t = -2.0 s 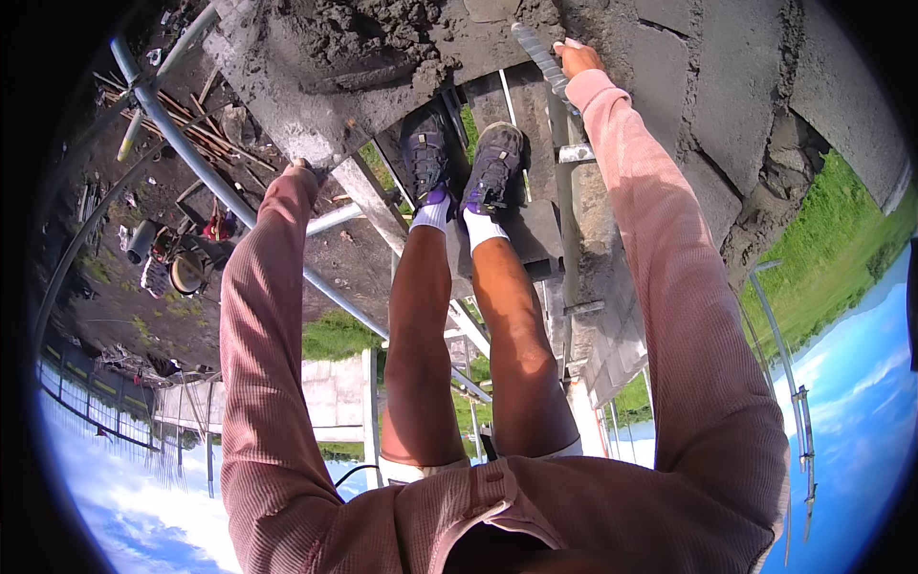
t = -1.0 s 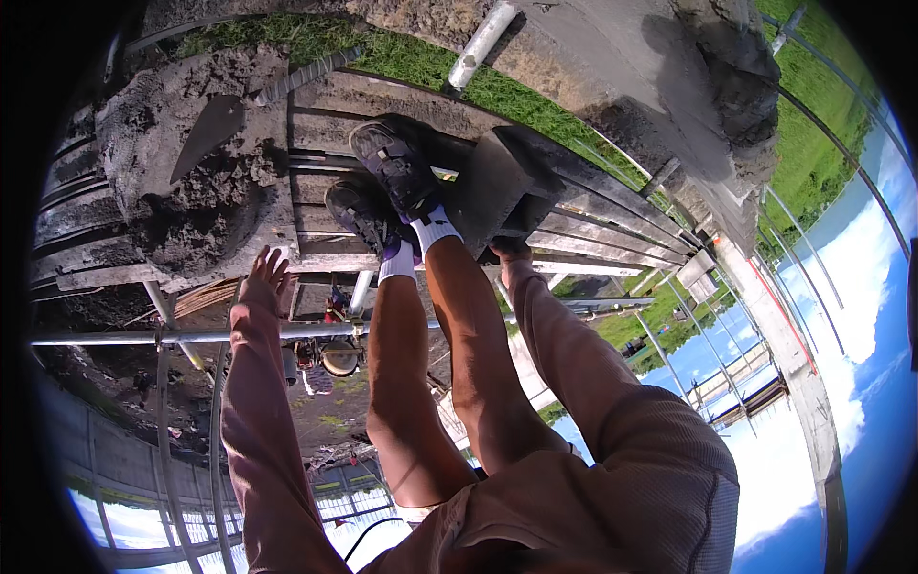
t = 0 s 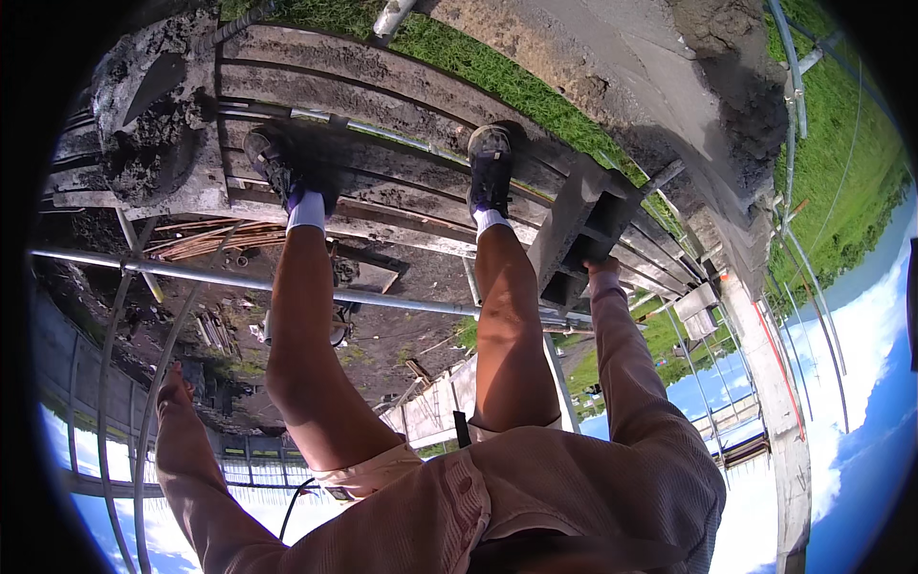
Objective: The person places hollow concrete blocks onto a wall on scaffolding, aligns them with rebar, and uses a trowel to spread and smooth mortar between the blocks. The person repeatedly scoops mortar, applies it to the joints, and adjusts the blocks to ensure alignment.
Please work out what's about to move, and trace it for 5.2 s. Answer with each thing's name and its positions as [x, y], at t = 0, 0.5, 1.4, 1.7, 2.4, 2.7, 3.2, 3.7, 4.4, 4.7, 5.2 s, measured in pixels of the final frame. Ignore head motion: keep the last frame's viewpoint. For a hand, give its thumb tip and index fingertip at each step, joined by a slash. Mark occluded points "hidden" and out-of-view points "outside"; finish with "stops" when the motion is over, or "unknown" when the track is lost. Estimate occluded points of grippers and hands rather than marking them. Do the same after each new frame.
trowel with grey wrapped handle: [179, 65] [179, 65] [190, 59] [170, 12] outside [266, 25] [394, 36] [269, 150] [332, 137] [321, 177] [337, 176]
square mortar board with mortar: [158, 115] [158, 115] [207, 101] [210, 94] [253, 86] [273, 105] [333, 108] [324, 145] stops
grey hollow concrete block: [582, 237] [587, 225] [565, 218] stops
left hand: [174, 354]/[180, 356] [286, 299]/[282, 293] [237, 189]/[239, 193] [237, 184]/[243, 190] [235, 199]/[244, 205] [301, 213]/[309, 219] [368, 225]/[371, 227] [438, 249]/[428, 240] [543, 248]/[528, 234] [555, 245]/[536, 233] [559, 243]/[540, 231]
right hand: [581, 261]/[592, 257] [592, 249]/[594, 249] [266, 11]/outside outside outside [346, 10]/[360, 0] [448, 58]/[474, 53] [372, 90]/[363, 68] [448, 88]/[437, 72] [400, 143]/[395, 134] [427, 142]/[412, 117]

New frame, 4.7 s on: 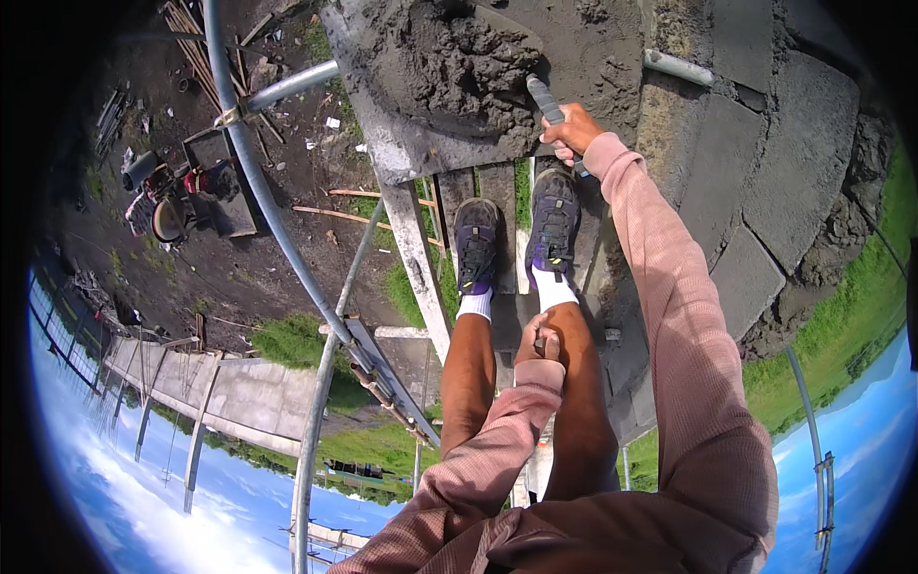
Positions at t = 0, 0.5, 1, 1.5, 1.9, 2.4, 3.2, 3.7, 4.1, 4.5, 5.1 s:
trowel with grey wrapped handle: [531, 79] [525, 96] [508, 91] [563, 98] [532, 85] [535, 154] [666, 403] [691, 358] [594, 353] [426, 168] [526, 133]
left hand: [551, 335]/[545, 313] [552, 336]/[544, 315] [553, 342]/[547, 319] [555, 336]/[545, 314] [552, 337]/[545, 314] [458, 324]/[472, 331] [280, 343]/[283, 341] [509, 416]/[510, 405] [519, 399]/[517, 396] [543, 384]/[543, 382] [559, 388]/[558, 388]
right hand: [544, 142]/[547, 132] [553, 166]/[563, 139] [523, 150]/[530, 139] [563, 171]/[581, 146] [535, 151]/[543, 139] [522, 247]/[534, 234] [626, 450]/[631, 442] [664, 375]/[678, 374] [580, 378]/[595, 362] [435, 205]/[446, 199] [554, 153]/[533, 169]

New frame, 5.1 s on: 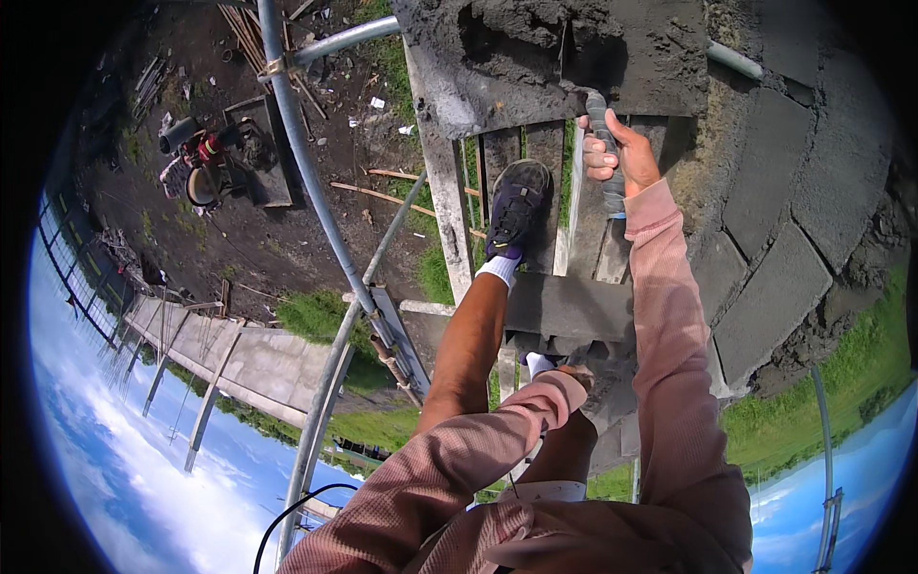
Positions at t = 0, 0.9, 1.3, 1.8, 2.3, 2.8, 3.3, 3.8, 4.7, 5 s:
trowel with grey wrapped handle: [579, 89] [617, 59] [691, 14] [668, 88] [665, 126] [604, 76] [579, 39] [628, 92] [608, 77] [595, 51]
left hand: [587, 376]/[586, 376] [580, 384]/[576, 385] [575, 382]/[570, 382] [565, 370]/[568, 374] [553, 366]/[554, 372] [567, 372]/[570, 376] [574, 386]/[578, 389] [586, 385]/[587, 388] stops
right hand: [607, 111]/[585, 126] [598, 103]/[626, 84] [678, 59]/[694, 41] [642, 136]/[666, 119] [638, 138]/[671, 145] [568, 119]/[600, 111] [564, 83]/[575, 77] [607, 147]/[632, 130] [587, 137]/[604, 118] [586, 105]/[594, 93]

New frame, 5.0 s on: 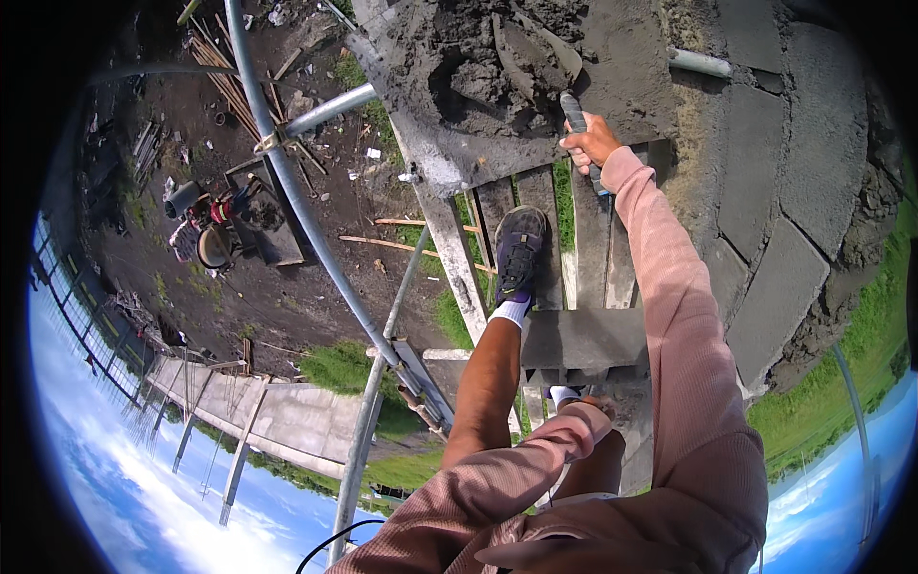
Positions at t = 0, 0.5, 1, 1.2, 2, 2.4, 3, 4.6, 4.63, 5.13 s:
trowel with grey wrapped handle: [565, 89] [543, 87] [598, 154] [644, 302] [742, 390] [728, 395] [531, 215] [675, 149] [662, 150] [604, 85]
left hand: [608, 409]/[609, 413] [601, 414]/[598, 420] [575, 409]/[574, 412] [550, 403]/[547, 404] [545, 382]/[540, 383] [568, 374]/[566, 373] [599, 382]/[600, 379] [571, 408]/[590, 397] [571, 407]/[589, 398] [599, 421]/[599, 419]
right hand: [566, 145]/[572, 132] [540, 137]/[551, 126] [588, 228]/[597, 211] [621, 368]/[627, 348] [713, 407]/[726, 407] [696, 411]/[709, 411] [543, 256]/[550, 236] [650, 188]/[665, 181] [647, 186]/[660, 178] [603, 137]/[618, 120]

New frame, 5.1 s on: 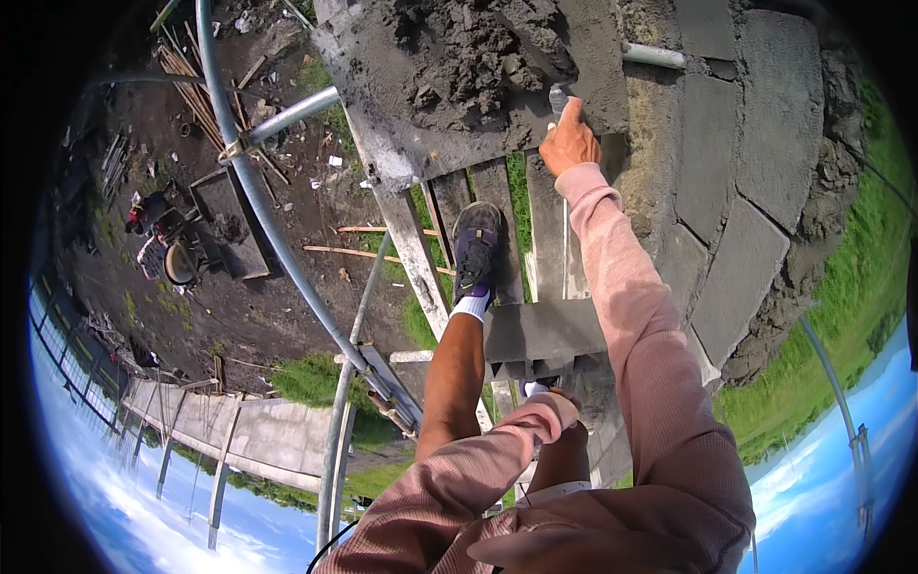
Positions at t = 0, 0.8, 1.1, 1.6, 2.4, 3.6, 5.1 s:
trowel with grey wrapped handle: [556, 80] [533, 81] [581, 159] [626, 410] [691, 379] [684, 396] [586, 38]
left hand: [570, 411]/[570, 410] [567, 421]/[563, 420] [550, 412]/[553, 402] [509, 368]/[506, 364] [508, 404]/[498, 393] [506, 403]/[503, 397] [559, 396]/[567, 398]
right hand: [556, 130]/[571, 113] [534, 125]/[546, 104] [571, 215]/[583, 190] [607, 441]/[624, 422] [677, 389]/[695, 381] [667, 407]/[683, 403] [599, 82]/[607, 72]

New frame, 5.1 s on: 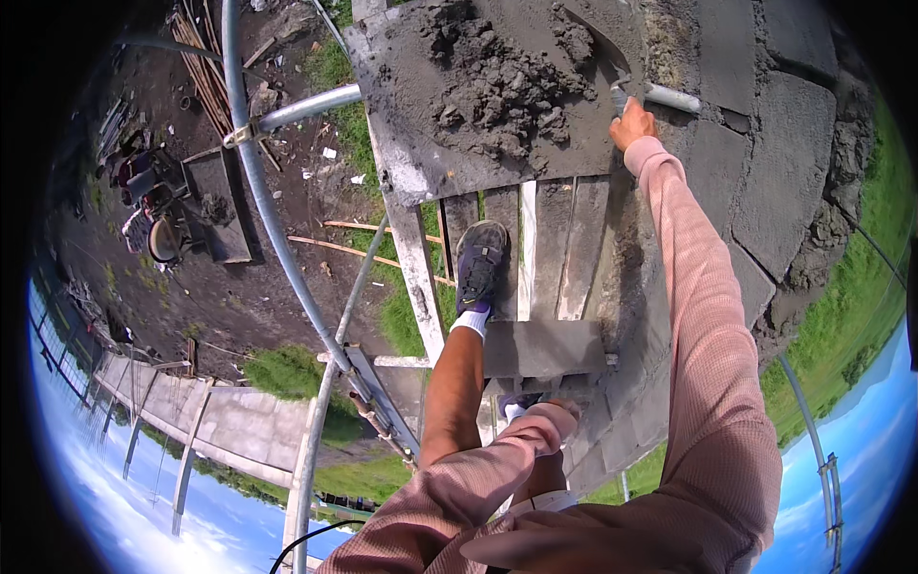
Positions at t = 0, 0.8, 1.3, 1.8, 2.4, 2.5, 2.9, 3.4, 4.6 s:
trowel with grey wrapped handle: [614, 75] [551, 114] [608, 160] [557, 133] [596, 421] [601, 442] [657, 421] [609, 445] [492, 171]
left hand: [543, 411]/[550, 414] [574, 420]/[568, 422] [573, 415]/[575, 415] [549, 409]/[549, 413] [488, 371]/[483, 373] [486, 369]/[480, 370] [506, 323]/[506, 314] [363, 408]/[362, 388] [463, 436]/[454, 390]
right hand: [619, 119]/[628, 111] [553, 155]/[560, 146] [592, 213]/[599, 203] [555, 183]/[565, 172] [575, 456]/[579, 449] [580, 466]/[587, 462] [637, 435]/[653, 433] [588, 454]/[597, 451] [501, 195]/[500, 214]

